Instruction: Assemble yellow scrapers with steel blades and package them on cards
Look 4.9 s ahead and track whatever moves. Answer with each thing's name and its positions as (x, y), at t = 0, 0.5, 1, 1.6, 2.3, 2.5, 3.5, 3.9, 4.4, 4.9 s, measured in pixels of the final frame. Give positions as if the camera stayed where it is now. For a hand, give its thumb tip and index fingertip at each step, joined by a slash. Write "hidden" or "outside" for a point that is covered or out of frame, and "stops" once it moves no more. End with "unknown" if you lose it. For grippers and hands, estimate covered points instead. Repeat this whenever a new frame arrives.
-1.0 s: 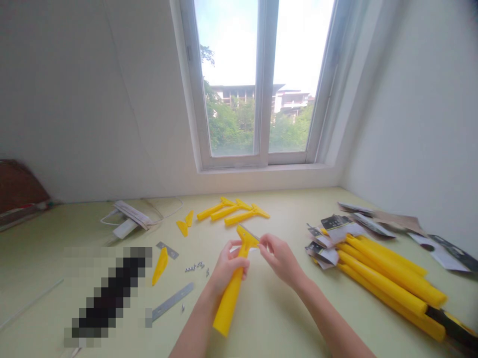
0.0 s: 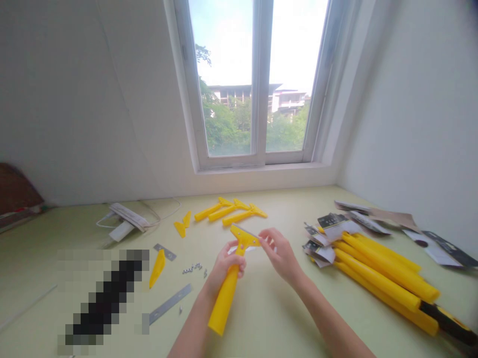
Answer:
small screwdriver: hidden hidden hidden hidden hidden (267, 245) (268, 234) stops
left hand: (244, 259)/(241, 243) (246, 260)/(243, 243) (245, 261)/(243, 244) (247, 258)/(244, 242) (240, 254)/(234, 236) (237, 250)/(229, 235) (240, 252)/(233, 234) stops
right hand: (262, 239)/(259, 238) (260, 243)/(257, 245) (259, 243)/(257, 245) (257, 243)/(258, 245) (263, 235)/(259, 240) (274, 243)/(274, 242) (279, 235)/(273, 232) stops

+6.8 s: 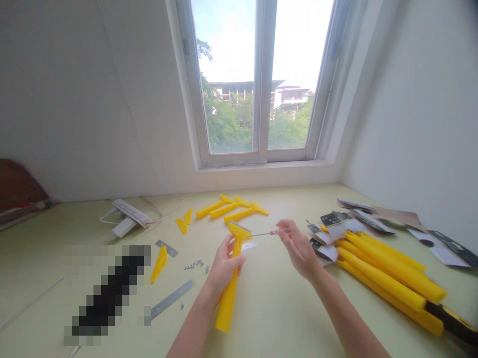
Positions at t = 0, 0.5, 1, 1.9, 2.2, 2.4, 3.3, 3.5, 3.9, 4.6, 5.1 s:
right hand: (282, 231)/(277, 230) (278, 233)/(280, 239) (278, 234)/(282, 241) (282, 233)/(276, 228) (281, 233)/(279, 240) (287, 232)/(277, 228) (279, 236)/(276, 236) (280, 233)/(277, 235) (276, 238)/(271, 234) (276, 236)/(273, 236) (274, 236)/(275, 238)

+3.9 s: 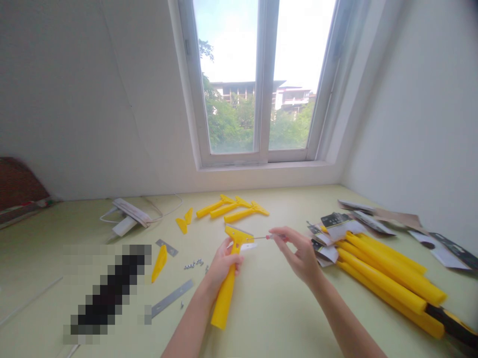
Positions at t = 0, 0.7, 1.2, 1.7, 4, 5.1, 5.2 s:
yellow scraper with fitted blade: (229, 277) (229, 278) (229, 280) (229, 278) (234, 282) (221, 246) (219, 242)
black and white packaging card: (373, 222) (373, 222) (373, 222) (373, 222) (385, 220) (269, 248) (269, 250)
left hand: (243, 257)/(240, 238) (244, 260)/(241, 238) (246, 261)/(243, 239) (244, 258)/(240, 238) (245, 252)/(240, 237) (207, 235)/(206, 229) (206, 235)/(204, 230)
right hand: (277, 239)/(271, 234) (276, 236)/(273, 237) (274, 237)/(276, 238) (277, 237)/(272, 233) (403, 198)/(393, 206) (284, 245)/(277, 235) (284, 250)/(275, 241)

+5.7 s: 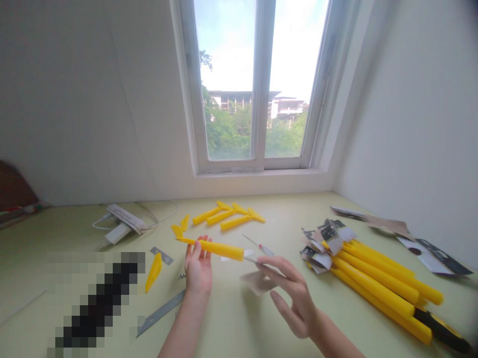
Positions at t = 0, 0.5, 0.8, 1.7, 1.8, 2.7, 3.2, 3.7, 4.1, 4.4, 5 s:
yellow scraper with fitted blade: (213, 248) (223, 247) (229, 248) (234, 245) (233, 245) (233, 245) (233, 246) (238, 247) (240, 248) (245, 251) (245, 261)
black and white packaging card: (263, 273) (252, 253) (262, 264) (262, 252) (261, 252) (260, 249) (262, 253) (272, 255) (271, 256) (266, 258) (254, 284)
left hand: (199, 243)/(196, 239) (216, 244)/(214, 239) (218, 245)/(215, 237) (223, 246)/(216, 234) (222, 246)/(214, 235) (222, 246)/(212, 233) (222, 246)/(212, 233) (225, 248)/(214, 231) (227, 248)/(215, 230) (235, 251)/(225, 234) (237, 253)/(236, 238)
right hand: (277, 295)/(260, 267) (263, 287)/(247, 259) (276, 267)/(277, 240) (276, 259)/(276, 243) (275, 258)/(272, 245) (275, 254)/(271, 254) (274, 252)/(270, 254) (279, 248)/(270, 241) (280, 248)/(270, 238) (276, 252)/(269, 242) (266, 286)/(254, 283)

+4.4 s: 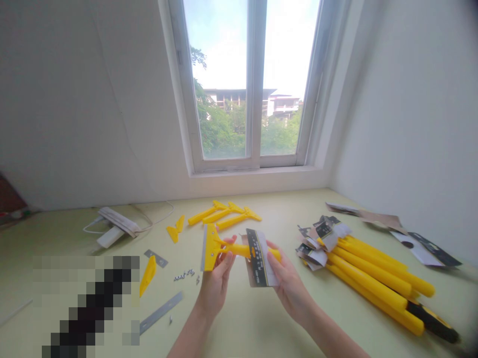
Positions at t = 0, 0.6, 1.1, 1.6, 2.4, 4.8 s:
yellow scraper with fitted blade: (240, 251) (240, 261) (260, 240) (248, 255) (251, 263) (362, 252)
black and white packaging card: (260, 259) (247, 285) (260, 245) (227, 230) (226, 233) (316, 232)
left hand: (230, 252)/(219, 234) (232, 253)/(230, 238) (237, 248)/(245, 242) (220, 248)/(229, 241) (220, 241)/(220, 233) (238, 255)/(243, 260)
right hand: (271, 250)/(265, 240) (261, 286)/(249, 283) (267, 257)/(259, 254) (257, 270)/(249, 263) (255, 280)/(256, 275) unknown

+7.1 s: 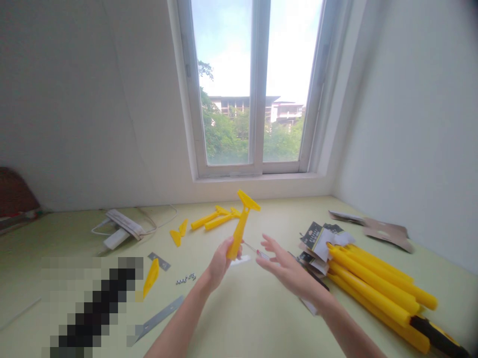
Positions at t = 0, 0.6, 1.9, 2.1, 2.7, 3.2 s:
yellow scraper handle: (240, 227) (254, 302) (250, 309) (251, 311) (251, 317) (260, 315)
short steel blade with holes: (159, 261) (159, 261) (184, 240) (225, 239) (231, 255) (247, 245)
left hand: (232, 238)/(243, 243) (191, 247)/(195, 251) (185, 233)/(176, 223) (218, 233)/(212, 227) (227, 245)/(220, 241) (257, 267)/(259, 264)
right hand: (263, 256)/(261, 239) (248, 255)/(244, 263) (246, 258)/(235, 269) (245, 259)/(238, 263) (246, 256)/(244, 254) (258, 250)/(258, 250)

